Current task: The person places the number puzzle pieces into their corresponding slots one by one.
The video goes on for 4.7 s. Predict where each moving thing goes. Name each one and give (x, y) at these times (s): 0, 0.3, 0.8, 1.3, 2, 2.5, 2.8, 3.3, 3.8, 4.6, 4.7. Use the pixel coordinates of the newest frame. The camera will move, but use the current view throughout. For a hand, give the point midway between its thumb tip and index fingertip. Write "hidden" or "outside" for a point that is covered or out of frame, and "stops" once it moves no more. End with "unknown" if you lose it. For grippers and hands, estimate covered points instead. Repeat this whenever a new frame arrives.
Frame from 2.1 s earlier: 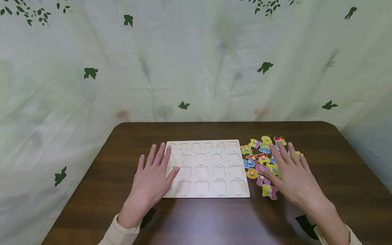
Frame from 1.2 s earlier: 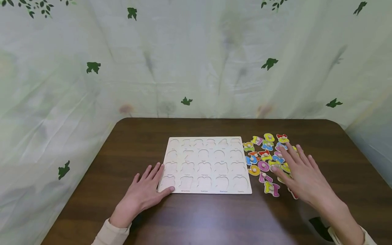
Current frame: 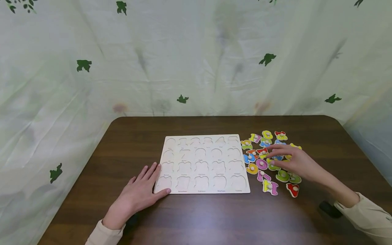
pink number 0 puzzle piece: (261, 164) (261, 164) (261, 164) (261, 164) (247, 155) (227, 147) (215, 144) (193, 139) (176, 136) (167, 143) (167, 143)
right hand: (262, 161) (257, 163) (253, 165) (254, 165) (241, 155) (221, 148) (210, 144) (188, 139) (171, 137) (163, 143) (163, 143)

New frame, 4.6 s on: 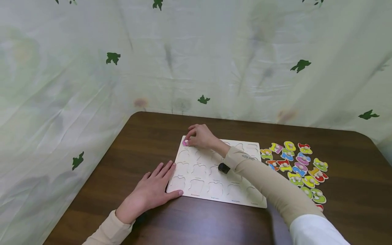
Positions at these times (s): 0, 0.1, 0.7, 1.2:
right hand: (180, 142) (180, 142) (186, 131) (203, 119)

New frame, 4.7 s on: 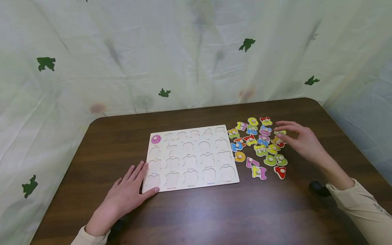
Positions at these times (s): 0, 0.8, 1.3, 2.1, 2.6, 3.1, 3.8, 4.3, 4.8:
orange-red number 1 puzzle piece: (239, 141) (239, 141) (239, 141) (239, 141) (239, 141) (238, 143) (238, 141) (238, 135) (236, 133)
right hand: (270, 134) (277, 132) (274, 133) (241, 141) (235, 143) (234, 144) (233, 141) (234, 136) (230, 134)

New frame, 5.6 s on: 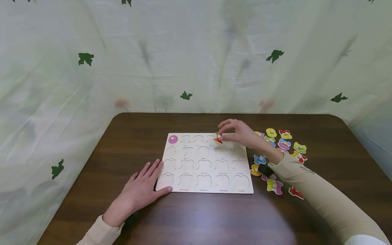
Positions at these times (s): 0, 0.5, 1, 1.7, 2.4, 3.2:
orange-red number 1 puzzle piece: (219, 139) (198, 138) (186, 140) stops
right hand: (213, 138) (193, 137) (181, 138) (180, 139) (182, 137) (200, 127)

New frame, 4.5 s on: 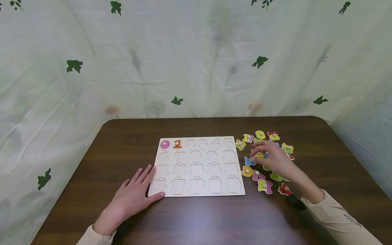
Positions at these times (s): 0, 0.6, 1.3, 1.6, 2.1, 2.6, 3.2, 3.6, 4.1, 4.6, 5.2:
blue number 2 puzzle piece: (250, 161) (248, 161) (241, 155) (229, 149) (206, 143) (191, 143) stops

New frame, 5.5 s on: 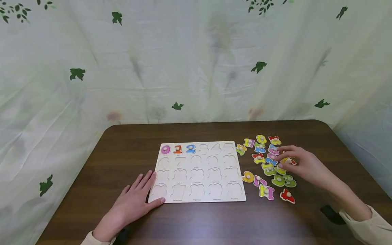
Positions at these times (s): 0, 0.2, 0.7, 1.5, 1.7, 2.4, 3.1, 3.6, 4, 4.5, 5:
green number 3 puzzle piece: (290, 181) (290, 181) (290, 183) (280, 172) (269, 170) (237, 153) (208, 149) (202, 148) stops
right hand: (271, 164) (279, 173) (283, 182) (274, 171) (264, 167) (231, 152) (202, 149) (197, 148) (199, 148) (209, 147) (234, 156)

